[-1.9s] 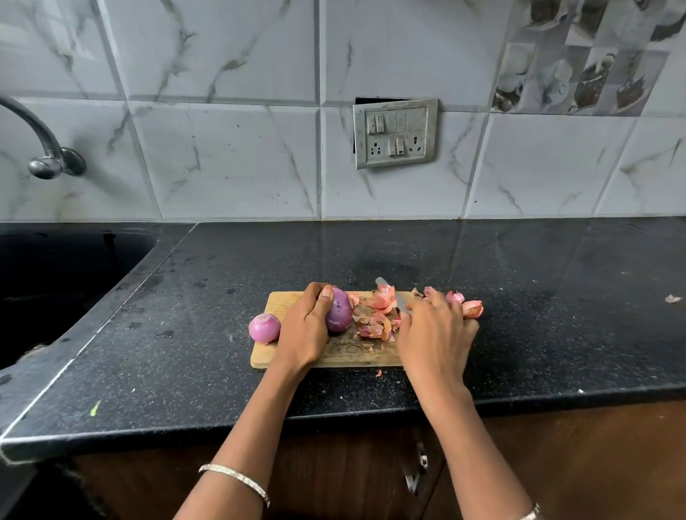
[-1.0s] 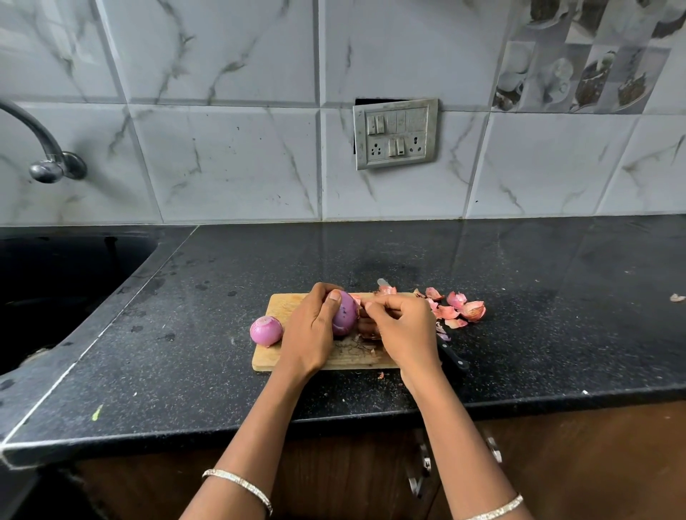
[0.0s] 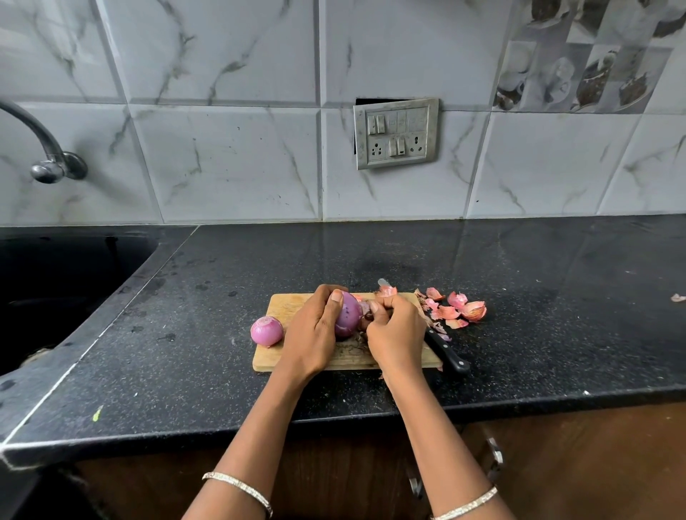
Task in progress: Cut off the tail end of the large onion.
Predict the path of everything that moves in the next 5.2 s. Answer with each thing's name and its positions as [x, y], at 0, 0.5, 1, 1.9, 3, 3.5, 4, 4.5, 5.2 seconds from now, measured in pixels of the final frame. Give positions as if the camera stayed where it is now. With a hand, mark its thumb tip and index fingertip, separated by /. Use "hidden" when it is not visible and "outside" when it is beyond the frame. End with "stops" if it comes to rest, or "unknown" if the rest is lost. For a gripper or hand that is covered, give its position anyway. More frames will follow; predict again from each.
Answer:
large red onion: [347, 314] [341, 312] [343, 316] [328, 309] [333, 308] [333, 310] [328, 310] [327, 307] [331, 313]
left hand: [338, 291]/[345, 303] [330, 286]/[342, 291] [329, 294]/[349, 299] [312, 286]/[338, 294] [339, 299]/[345, 279] [323, 281]/[345, 284] [314, 288]/[334, 286] [305, 275]/[334, 287] [297, 273]/[341, 287]
right hand: [385, 306]/[379, 307] [369, 301]/[363, 292] [346, 290]/[349, 298] [336, 309]/[339, 288] [375, 303]/[359, 289] [336, 314]/[344, 286] [317, 321]/[334, 278] [358, 301]/[348, 296] [343, 297]/[339, 292]

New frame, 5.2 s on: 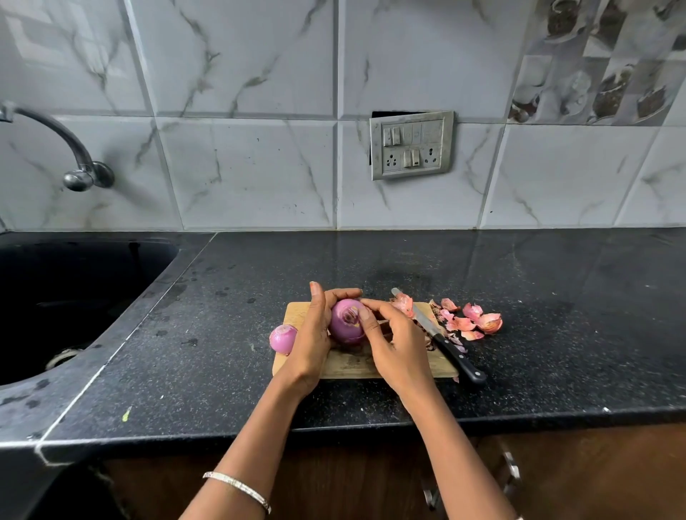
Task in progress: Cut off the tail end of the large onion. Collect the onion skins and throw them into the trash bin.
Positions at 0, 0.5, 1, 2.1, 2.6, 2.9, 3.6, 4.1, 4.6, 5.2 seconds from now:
large red onion: [347, 322] [351, 314] [318, 313] stops
black-handled knife: [437, 337] [437, 337] [437, 337] [435, 333] [504, 321] [542, 337] stops
pile of onion skins: [459, 322] [459, 322] [459, 322] [459, 322] [459, 322] [459, 322] [413, 324] [418, 334] [407, 337] [431, 304]
left hand: [317, 283]/[358, 297] [317, 274]/[341, 276] [292, 334]/[283, 307] [348, 342]/[347, 326] [421, 377]/[361, 302] [435, 375]/[356, 291] [444, 347]/[399, 292] [422, 290]/[412, 309] [366, 289]/[386, 302] [386, 300]/[405, 314]
right hand: [361, 307]/[356, 302] [332, 335]/[347, 292] [294, 326]/[320, 300] [441, 340]/[447, 333] [516, 345]/[522, 325] [548, 352]/[553, 341] [430, 298]/[428, 299] [446, 312]/[445, 303] [435, 337]/[425, 330] [433, 313]/[437, 317]

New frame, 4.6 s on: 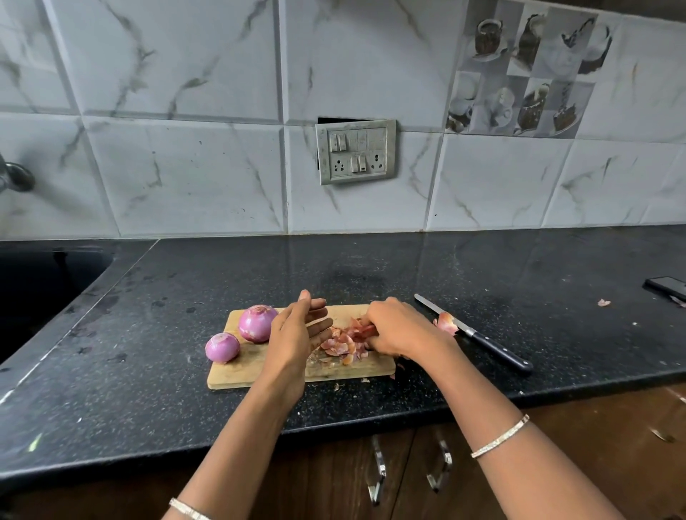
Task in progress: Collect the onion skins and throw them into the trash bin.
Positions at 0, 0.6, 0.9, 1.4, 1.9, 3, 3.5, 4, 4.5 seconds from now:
pile of onion skins: [352, 338] [373, 305] [361, 296] [337, 311] [297, 305] [304, 316] [308, 325] [299, 325] [307, 331]
left hand: [305, 294]/[326, 305] [324, 303]/[344, 316] [340, 296]/[371, 305] [339, 307]/[355, 298] [297, 295]/[317, 291] [310, 304]/[325, 298] [307, 315]/[327, 308] [300, 315]/[317, 304] [312, 317]/[326, 309]
right hand: [376, 336]/[367, 331] [374, 314]/[377, 317] [360, 310]/[364, 316] [348, 311]/[338, 297] [329, 296]/[327, 294] [353, 322]/[356, 317] [377, 337]/[372, 343] [329, 333]/[330, 333] [372, 335]/[372, 335]

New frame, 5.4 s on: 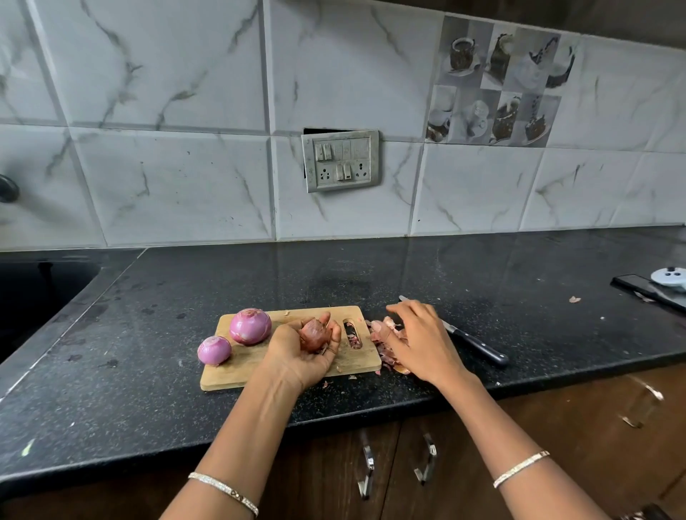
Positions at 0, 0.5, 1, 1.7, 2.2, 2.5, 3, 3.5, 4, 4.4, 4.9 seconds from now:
pile of onion skins: [314, 335] [313, 335] [335, 339] [445, 354] [570, 511] outside outside outside stops
left hand: [314, 321]/[336, 315] [309, 321]/[333, 316] [333, 320]/[353, 321] [440, 331]/[468, 326] [573, 473]/[603, 475] outside outside outside [542, 494]/[561, 517] [525, 471]/[553, 492] [413, 422]/[440, 424]
right hand: [377, 323]/[387, 308] [372, 332]/[377, 335] [372, 282]/[391, 315] [466, 318]/[447, 326] [602, 481]/[590, 467] outside outside outside outside [567, 425]/[550, 413] [420, 348]/[413, 350]

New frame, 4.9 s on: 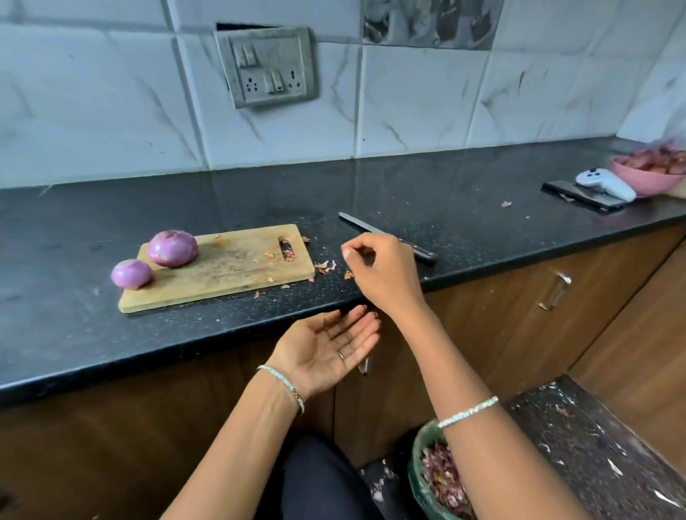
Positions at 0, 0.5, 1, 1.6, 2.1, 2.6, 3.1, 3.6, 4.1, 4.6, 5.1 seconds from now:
wooden cutting board: [220, 266] [220, 266] [196, 265] [173, 270] stops
small onion skin scraps: [327, 267] [327, 267] [327, 267] [327, 267] [298, 278] [306, 279] [305, 311] [302, 352] [290, 357] [286, 360] [277, 360]
left hand: [344, 318]/[368, 317] [327, 323]/[351, 323] [321, 325]/[337, 325] [331, 330]/[357, 326] unknown
right hand: [347, 249]/[341, 253] [287, 252]/[314, 239] [261, 248]/[287, 237] [280, 227]/[276, 225] [305, 275]/[287, 269] [306, 253]/[306, 241] [281, 292]/[278, 279] [276, 295]/[265, 289] [251, 256]/[249, 254] [239, 245]/[226, 250] [260, 286]/[229, 291]

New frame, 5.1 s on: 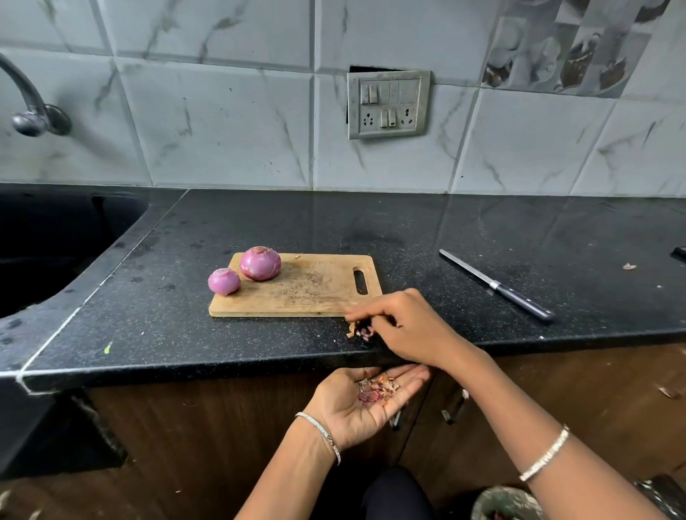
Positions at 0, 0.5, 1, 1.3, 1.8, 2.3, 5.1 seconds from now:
left hand: [385, 378]/[422, 383] [382, 378]/[419, 385] [382, 376]/[420, 386] [378, 376]/[417, 386] [378, 368]/[411, 373] [384, 373]/[420, 383] [588, 508]/[571, 497]
right hand: [377, 316]/[348, 314] [335, 294]/[323, 277] [378, 273]/[361, 264] [361, 282]/[364, 273] [370, 332]/[349, 318] [417, 334]/[387, 320] [573, 508]/[546, 508]

